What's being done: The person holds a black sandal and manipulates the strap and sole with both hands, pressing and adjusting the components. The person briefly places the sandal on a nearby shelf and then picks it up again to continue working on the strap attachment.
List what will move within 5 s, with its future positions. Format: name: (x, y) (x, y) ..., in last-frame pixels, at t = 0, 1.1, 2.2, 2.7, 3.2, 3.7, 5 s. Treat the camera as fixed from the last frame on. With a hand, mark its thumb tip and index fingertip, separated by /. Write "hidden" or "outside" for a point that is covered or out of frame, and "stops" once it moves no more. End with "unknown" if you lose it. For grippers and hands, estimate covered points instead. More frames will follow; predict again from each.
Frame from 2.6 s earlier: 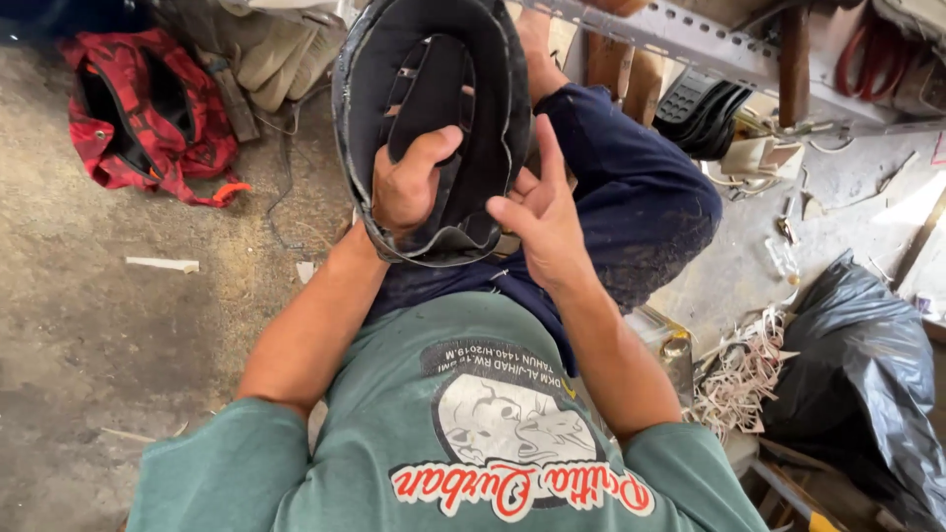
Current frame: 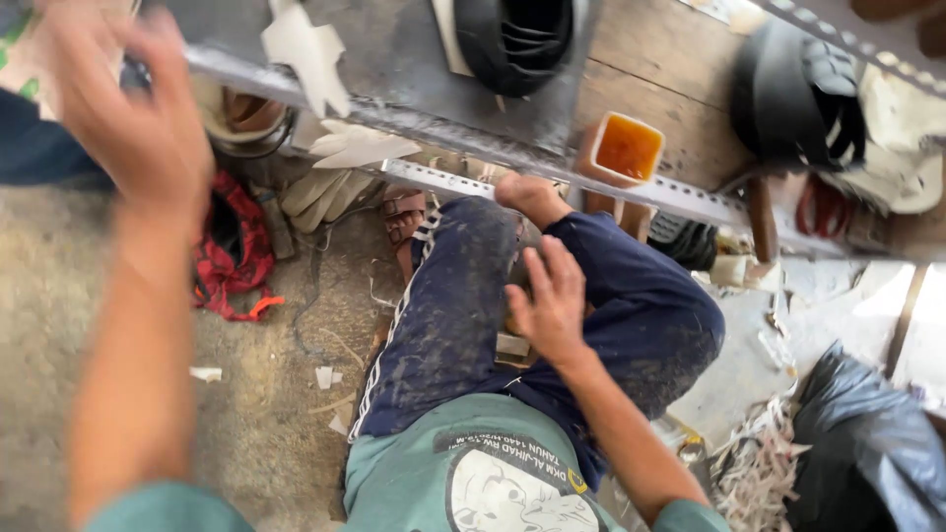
black shoe upper with glued edge: (517, 40) (541, 62) (824, 203) (803, 171) stops
stack of black shoe uppers: (798, 98) (769, 124) outside outside outside outside (861, 230)
left hand: (180, 37)/(173, 66) (522, 81)/(508, 27) (773, 229)/(777, 231) (713, 337)/(751, 303) (570, 355)/(581, 322) (551, 345)/(564, 319) (568, 344)/(580, 322)
right hand: (510, 284)/(535, 247) (741, 154)/(837, 99) (878, 498)/outside unknown

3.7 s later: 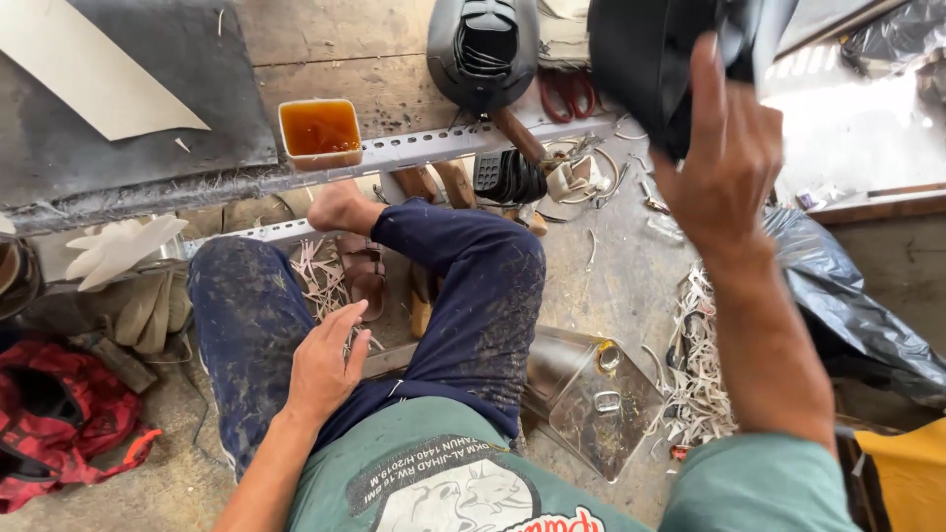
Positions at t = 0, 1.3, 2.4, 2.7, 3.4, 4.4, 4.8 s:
stack of black shoe uppers: (673, 62) (597, 89) stops
black shoe upper with grey rim: hidden (574, 134) (283, 522) (267, 521) (235, 474) (189, 416) (185, 405)
left hand: (364, 334)/(363, 304) (368, 325)/(372, 299) (340, 407)/(331, 450) (335, 407)/(305, 430) (319, 391)/(311, 381) (275, 371)/(270, 368) (271, 373)/(270, 370)
right hand: (653, 111)/(707, 60) (588, 187)/(653, 154) (328, 372)/(317, 305) (331, 382)/(326, 321) (324, 375)/(308, 312) (272, 347)/(253, 285) (264, 341)/(246, 281)

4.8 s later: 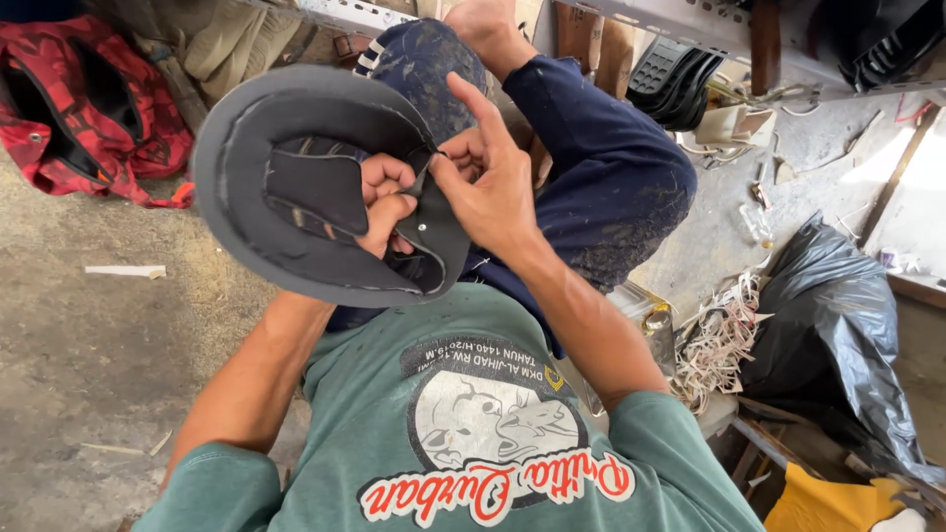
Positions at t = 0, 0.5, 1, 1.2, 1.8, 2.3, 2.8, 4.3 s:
black shoe upper with grey rim: (328, 188) (366, 214) (379, 190) (381, 185) (396, 123) (398, 97) (385, 112) (428, 189)
left hand: (409, 194)/(409, 190) (408, 178)/(396, 154) (398, 174)/(400, 143) (397, 173)/(400, 143) (400, 160)/(417, 135) (400, 147)/(419, 138) (408, 143)/(418, 135) (421, 172)/(429, 122)
right hand: (438, 160)/(457, 79) (582, 5)/outside outside outside (682, 78)/outside (433, 165)/(444, 103) (444, 176)/(438, 106) (617, 18)/outside

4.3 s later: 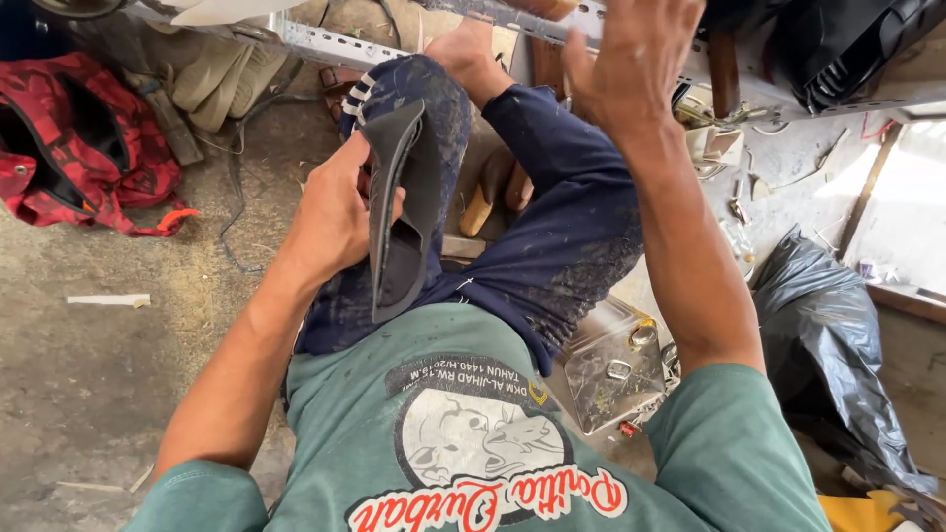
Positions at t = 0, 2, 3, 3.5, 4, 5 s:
black shoe upper with grey rim: (402, 207) (369, 214) (341, 222) (341, 194) (284, 138) (365, 131)
left hand: (395, 191)/(401, 143) (386, 180)/(387, 135) (376, 167)/(378, 133) (381, 152)/(368, 118) (364, 171)/(377, 139) (387, 176)/(411, 165)
right hand: (580, 44)/outside (580, 51)/outside (442, 220)/(406, 185) (579, 92)/(600, 34) outside (471, 166)/(443, 141)

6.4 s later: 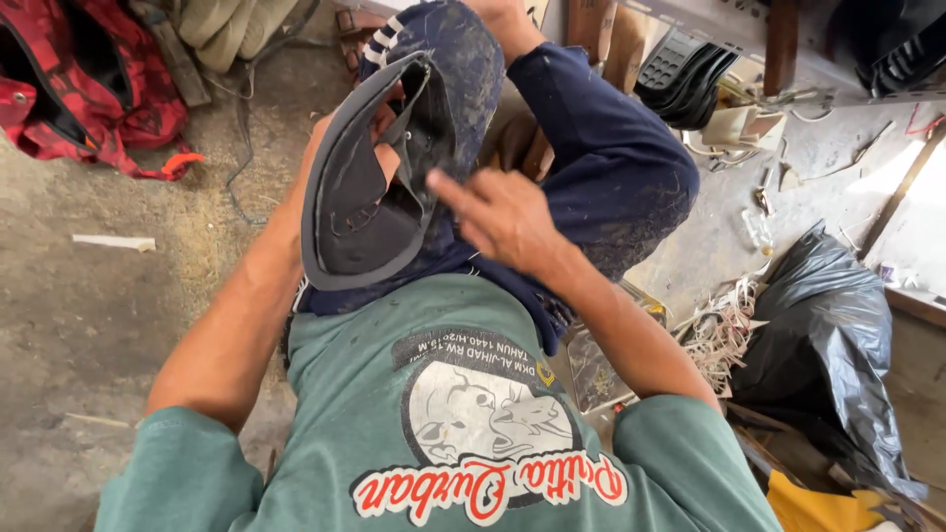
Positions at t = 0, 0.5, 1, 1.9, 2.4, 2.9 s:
black shoe upper with grey rim: (377, 174) (379, 174) (348, 157) (375, 161) (412, 170) (412, 180)
left hand: (383, 156)/(407, 108) (371, 155)/(384, 112) (384, 117)/(373, 72) (382, 108)/(388, 73) (381, 137)/(372, 133) (396, 152)/(395, 127)
right hand: (465, 219)/(434, 183) (452, 235)/(432, 210) outside (453, 215)/(435, 185) outside unknown

